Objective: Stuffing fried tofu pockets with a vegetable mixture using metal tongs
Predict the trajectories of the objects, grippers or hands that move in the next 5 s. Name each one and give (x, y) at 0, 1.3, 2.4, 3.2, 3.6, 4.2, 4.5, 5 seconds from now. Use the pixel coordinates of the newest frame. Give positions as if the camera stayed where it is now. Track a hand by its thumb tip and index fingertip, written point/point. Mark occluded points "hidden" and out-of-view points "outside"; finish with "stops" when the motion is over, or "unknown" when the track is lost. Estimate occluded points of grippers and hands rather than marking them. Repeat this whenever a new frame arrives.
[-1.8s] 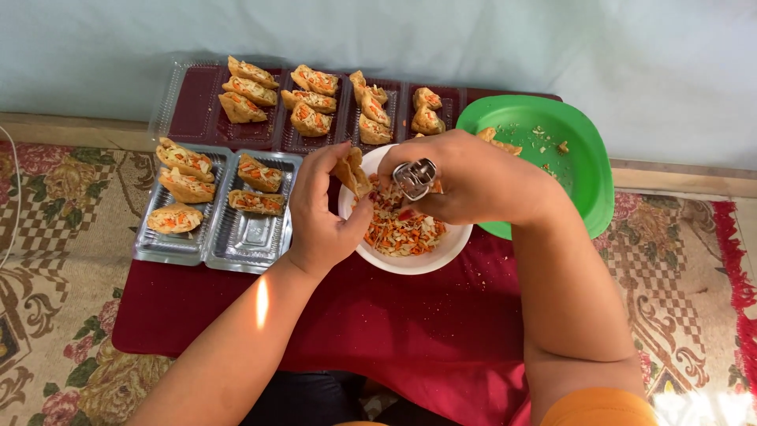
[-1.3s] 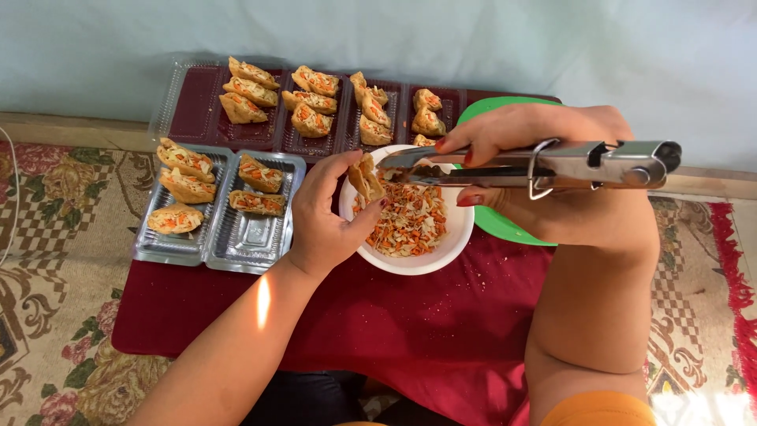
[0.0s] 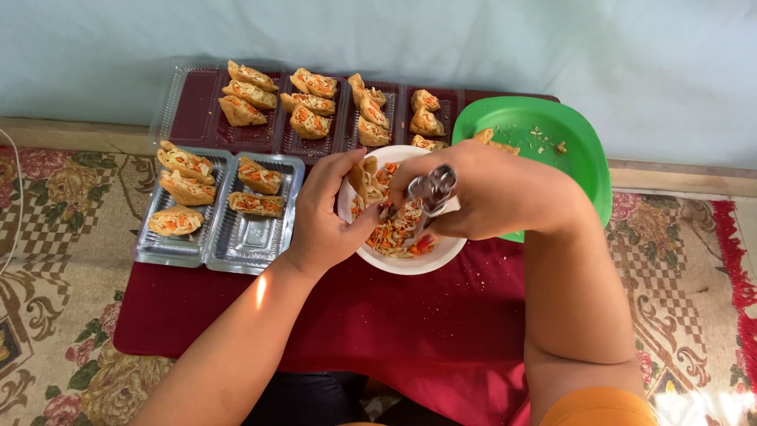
metal tongs: (421, 201) (442, 185) (468, 179) (486, 161) (464, 177) (480, 156) (485, 163) (438, 186)
left hand: (375, 201)/(363, 154) (380, 212)/(373, 165) stops
right hand: (440, 226)/(395, 206) (453, 206)/(424, 181) (447, 211)/(433, 172) (442, 200)/(445, 157) (445, 215)/(432, 178) (441, 196)/(447, 157) (441, 200)/(446, 158) (442, 201)/(417, 192)

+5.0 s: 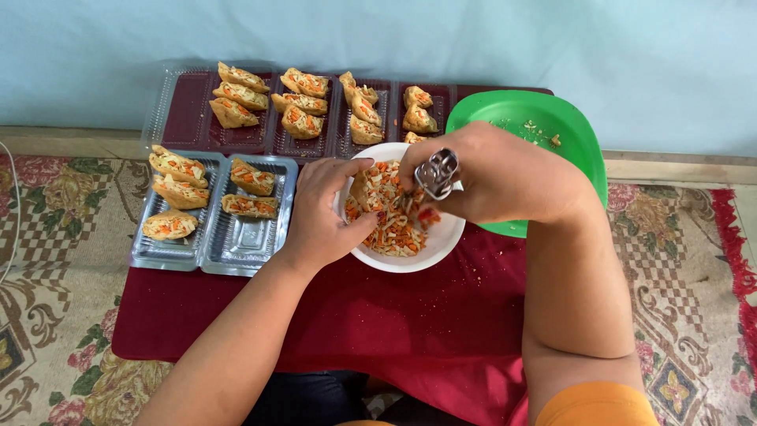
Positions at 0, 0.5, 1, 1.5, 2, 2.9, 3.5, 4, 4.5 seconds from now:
metal tongs: (429, 183) (454, 160) (461, 198) (486, 212) (481, 248) stops
left hand: (372, 214)/(370, 167) (371, 213)/(368, 165) (370, 209)/(370, 163) (338, 174)/(344, 157) (316, 216)/(329, 209) (327, 221)/(328, 221) (376, 213)/(381, 211) (347, 255)/(349, 251) (358, 253)/(365, 229)
right hand: (433, 198)/(408, 190) (421, 195)/(424, 152) (450, 215)/(436, 199) (456, 238)/(464, 193) (465, 257)/(502, 240) (464, 266)/(499, 245) (463, 264)/(498, 246) (463, 264)/(498, 240) (461, 260)/(496, 237)

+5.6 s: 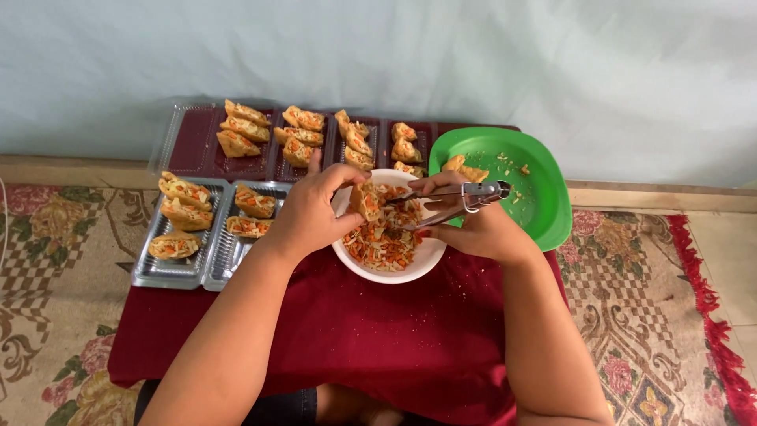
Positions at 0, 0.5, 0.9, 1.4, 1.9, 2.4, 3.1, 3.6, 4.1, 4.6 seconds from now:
metal tongs: (447, 202) (457, 188) (455, 178) (461, 185) (469, 189) (469, 188) (468, 189) (474, 183) (488, 180) (495, 178)
fried tofu pocket: (367, 201) (367, 204) (371, 202) (361, 183) (366, 180) (367, 196) (366, 190) (361, 179) (369, 186) (371, 185)
left hand: (359, 217)/(361, 181) (366, 216)/(373, 187) (375, 209)/(378, 179) (374, 200)/(367, 164) (358, 188)/(366, 165) (372, 213)/(371, 180) (357, 215)/(360, 176) (357, 211)/(360, 169) (360, 197)/(370, 170) (363, 191)/(378, 173)
right hand: (418, 229)/(424, 190) (423, 213)/(441, 179) (442, 182)/(450, 162) (428, 206)/(447, 173) (437, 208)/(456, 178) (435, 201)/(455, 176) (432, 202)/(452, 178) (439, 194)/(458, 175) (464, 183)/(487, 167) (472, 182)/(495, 163)

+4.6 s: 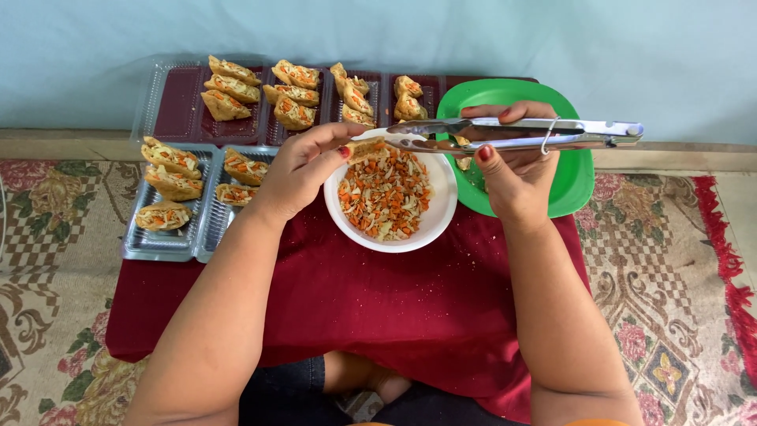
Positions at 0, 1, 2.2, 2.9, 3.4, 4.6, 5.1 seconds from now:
metal tongs: (509, 135) (493, 141) (484, 148) (508, 138) (486, 145) (504, 139) (493, 147)
fried tofu pocket: (365, 148) (350, 125) (352, 135) (367, 158) (372, 160) (368, 155) (370, 162)
left hand: (355, 154)/(373, 134) (341, 152)/(342, 108) (353, 164)/(346, 101) (359, 181)/(363, 131) (368, 190)/(364, 139) (364, 183)/(359, 134) (366, 189)/(366, 142)
right hand: (481, 140)/(508, 116) (457, 150)/(490, 121) (446, 172)/(460, 143) (473, 151)/(498, 125) (454, 155)/(481, 130) (471, 152)/(497, 127) (462, 154)/(490, 130)

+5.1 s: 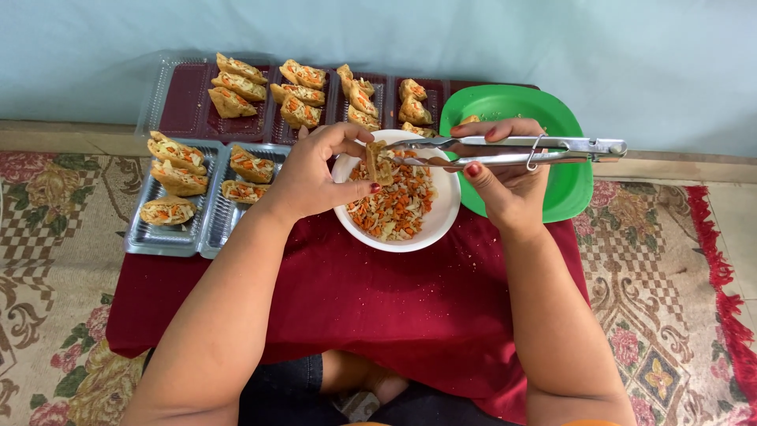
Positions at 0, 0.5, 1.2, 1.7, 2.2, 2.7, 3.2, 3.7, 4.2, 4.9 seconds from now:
metal tongs: (499, 150) (510, 142) (469, 157) (474, 155) (492, 153) (501, 150) (484, 169) (512, 147) (471, 170) (470, 173)
fried tofu pocket: (377, 162) (373, 152) (365, 140) (364, 141) (379, 160) (379, 160) (378, 162) (370, 146) (364, 136) (366, 143)
left hand: (372, 189)/(374, 143) (368, 177)/(362, 132) (365, 167)/(354, 124) (370, 167)/(355, 125) (375, 188)/(371, 139) (376, 186)/(371, 138) (381, 187)/(372, 141) (369, 174)/(359, 129) stops
right hand: (469, 157)/(497, 134) (483, 147)/(511, 123) (435, 176)/(454, 148) (443, 170)/(460, 146) (459, 161)/(487, 140) (474, 158)/(501, 135) (448, 177)/(476, 155) (480, 150)/(515, 131) (437, 185)/(455, 156) (440, 202)/(446, 170)

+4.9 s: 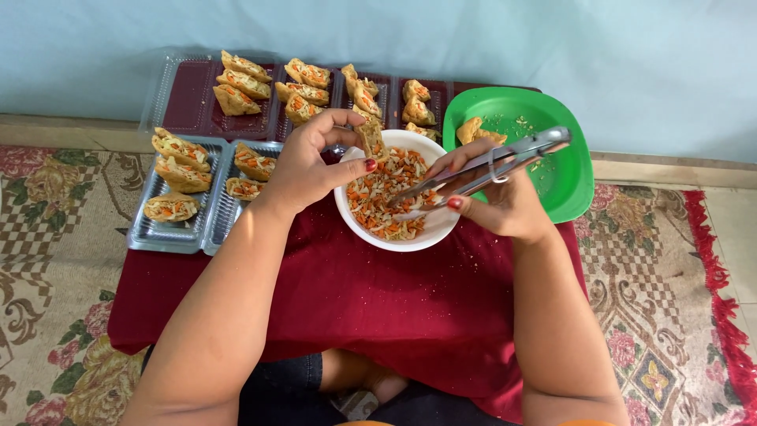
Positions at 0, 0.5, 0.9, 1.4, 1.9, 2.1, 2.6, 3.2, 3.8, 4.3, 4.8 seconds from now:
metal tongs: (475, 173) (469, 178) (464, 178) (486, 228) (444, 220) (480, 201) (487, 159) (437, 140) (466, 191) (436, 221) (517, 210)
fried tofu pocket: (371, 141) (372, 143) (370, 142) (373, 150) (364, 153) (360, 148) stops
left hand: (370, 168)/(362, 124) (372, 171)/(365, 128) (368, 170)/(363, 127) (373, 178)/(361, 133) (370, 177)/(347, 140) (367, 173)/(341, 137) stops
right hand: (444, 201)/(451, 169) (438, 206)/(448, 174) (432, 195)/(447, 170) (461, 249)/(467, 221) (415, 228)/(433, 210) (447, 203)/(476, 188) (450, 179)/(472, 147) (419, 171)/(409, 143) (425, 211)/(435, 182) (411, 232)/(426, 205) (488, 225)/(515, 201)

